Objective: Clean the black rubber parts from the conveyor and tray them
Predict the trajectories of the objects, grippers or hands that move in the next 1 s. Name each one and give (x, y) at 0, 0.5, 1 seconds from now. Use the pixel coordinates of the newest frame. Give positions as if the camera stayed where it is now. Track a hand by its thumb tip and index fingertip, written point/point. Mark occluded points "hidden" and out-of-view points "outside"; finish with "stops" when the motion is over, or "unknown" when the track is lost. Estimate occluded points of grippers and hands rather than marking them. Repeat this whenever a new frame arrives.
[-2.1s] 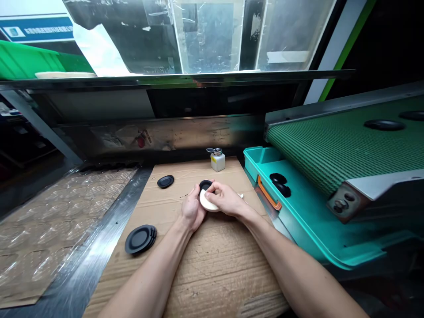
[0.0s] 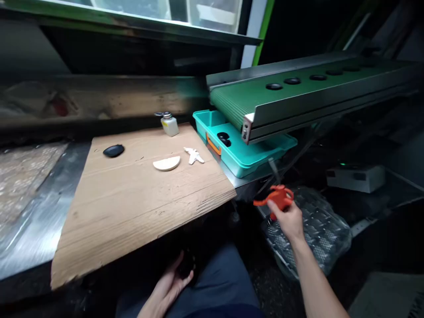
orange air blow gun: (278, 199) (207, 293) (212, 275)
stack of black rubber parts: (186, 264) (185, 255) (189, 256)
left hand: (187, 254)/(189, 250) (174, 246)/(178, 250) (191, 260)/(183, 247)
right hand: (269, 201)/(274, 195) (216, 301)/(221, 308) (215, 284)/(225, 286)

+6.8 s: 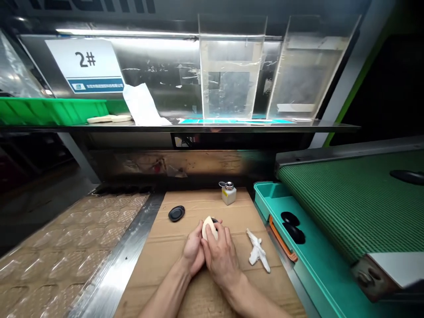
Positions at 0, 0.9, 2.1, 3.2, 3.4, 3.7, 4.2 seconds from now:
white half-round sponge: (209, 229) (206, 228) (210, 217) (218, 219) (221, 215) (217, 226) (218, 225)
black round rubber part: (214, 223) (206, 222) (206, 221) (208, 223) (207, 223) (196, 221) (195, 222)
left hand: (205, 218)/(216, 215) (201, 216)/(207, 216) (204, 216)/(211, 212) (204, 217)/(211, 215) (200, 217)/(208, 214) (188, 213)/(201, 208) (189, 215)/(202, 213)
right hand: (206, 235)/(204, 220) (206, 228)/(205, 217) (209, 221)/(214, 218) (215, 222)/(215, 218) (221, 217)/(223, 213) (217, 224)/(220, 219) (217, 225)/(220, 221)

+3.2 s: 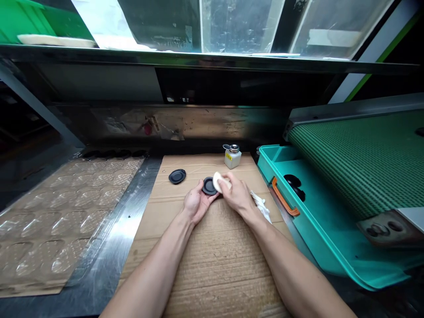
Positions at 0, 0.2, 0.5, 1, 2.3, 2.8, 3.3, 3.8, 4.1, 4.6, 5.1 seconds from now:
white half-round sponge: (220, 182) (223, 179) (218, 189) (219, 189) (224, 198) (224, 198) (224, 198) (224, 198) (224, 198) (224, 198) hidden
small white cloth: (261, 206) (261, 206) (261, 206) (261, 206) (243, 147) (233, 150) (212, 186) (213, 185) (214, 184) (218, 187) hidden
black round rubber part: (209, 186) (208, 186) (197, 184) (196, 185) (202, 186) (202, 188) (212, 197) (214, 197) (215, 197) (212, 195) (216, 199)
left hand: (205, 181)/(213, 179) (201, 181)/(209, 178) (188, 176)/(202, 171) (189, 178)/(204, 176) (207, 180)/(210, 179) (194, 175)/(209, 179) (206, 181)/(219, 199) (209, 183)/(219, 203) (210, 183)/(220, 204) (207, 180)/(218, 194) (210, 183)/(219, 203)
right hand: (218, 185)/(217, 182) (223, 181)/(225, 176) (219, 187)/(221, 183) (219, 188)/(221, 184) (240, 141)/(243, 144) (237, 148)/(238, 149) (214, 187)/(214, 189) (216, 190)/(218, 192) (216, 189)/(218, 192) (220, 187)/(219, 190) (217, 190)/(219, 194)

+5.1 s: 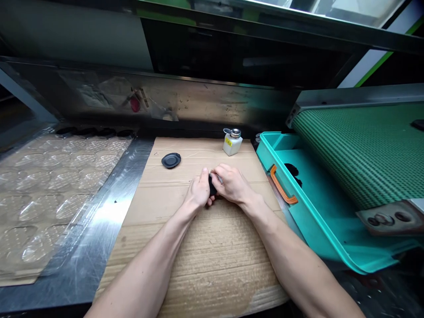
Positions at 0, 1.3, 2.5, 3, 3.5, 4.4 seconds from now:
white half-round sponge: hidden (214, 182) (211, 179) (208, 176) (212, 177) (203, 173)
black round rubber part: (212, 185) (170, 159) (176, 154) hidden hidden (167, 159)
black round rubber part: (418, 125) (418, 125) (418, 125) (418, 125) (399, 97) (206, 169)
left hand: (207, 168)/(216, 189) (171, 153)/(171, 154) (183, 159)/(177, 154) (413, 109)/(392, 106) outside (204, 164)/(213, 157)
right hand: (214, 176)/(215, 181) (209, 188)/(211, 176) (206, 186)/(213, 175) (207, 182)/(213, 174) (209, 182)/(213, 174) (206, 171)/(203, 161)

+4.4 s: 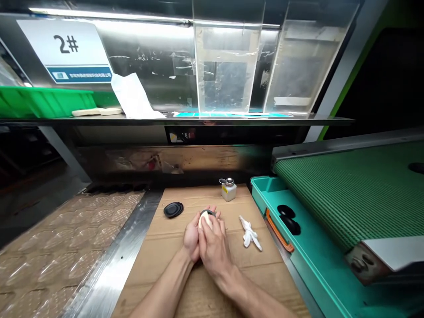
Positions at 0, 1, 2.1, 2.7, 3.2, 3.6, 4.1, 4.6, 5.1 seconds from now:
white half-round sponge: (205, 220) (220, 211) (214, 229) (221, 211) (220, 222) (218, 225) (220, 234) stops
small white cloth: (250, 234) (250, 234) (250, 234) (250, 234) (250, 234) (250, 234) (250, 234) (232, 218) (222, 212)
black round rubber part: (207, 216) (206, 217) (207, 220) (212, 221) (193, 212) (194, 212) (193, 210) (204, 217) (209, 223)
left hand: (205, 211)/(213, 204) (200, 210)/(210, 207) (205, 212)/(215, 210) (208, 212)/(218, 208) (185, 209)/(196, 202) (186, 208)/(201, 203) (185, 203)/(199, 202) (216, 221)/(195, 198) (203, 208)/(217, 215)
right hand: (206, 219)/(204, 208) (215, 215)/(220, 201) (214, 221)/(211, 218) (216, 214)/(218, 213) (220, 217)/(222, 215) (221, 220)/(223, 224) (238, 215)/(246, 217) (231, 218)/(233, 220) (223, 213)/(222, 211)

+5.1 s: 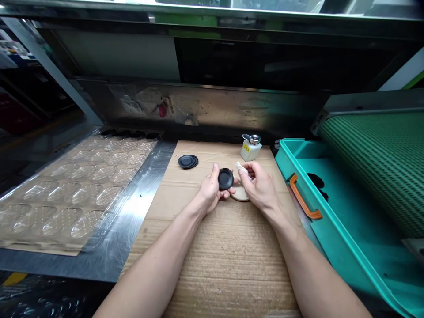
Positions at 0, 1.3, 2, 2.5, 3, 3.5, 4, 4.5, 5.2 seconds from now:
white half-round sponge: (240, 193) (240, 193) (238, 183) (240, 182) (242, 180) (248, 167) (229, 171) (232, 166) (227, 181)
small white cloth: (242, 170) (259, 176) (267, 187) stops
black round rubber part: (225, 179) (220, 176) (171, 216) stops
black round rubber part: outside outside outside outside outside (220, 168) (221, 178) stops
left hand: (220, 163)/(234, 172) (220, 162)/(227, 170) (183, 191)/(182, 178) outside outside (222, 166)/(220, 170) (217, 165)/(227, 167) (220, 168)/(229, 166) (220, 167)/(230, 165)
right hand: (243, 171)/(240, 169) (259, 176)/(260, 177) (227, 188)/(232, 181) unknown

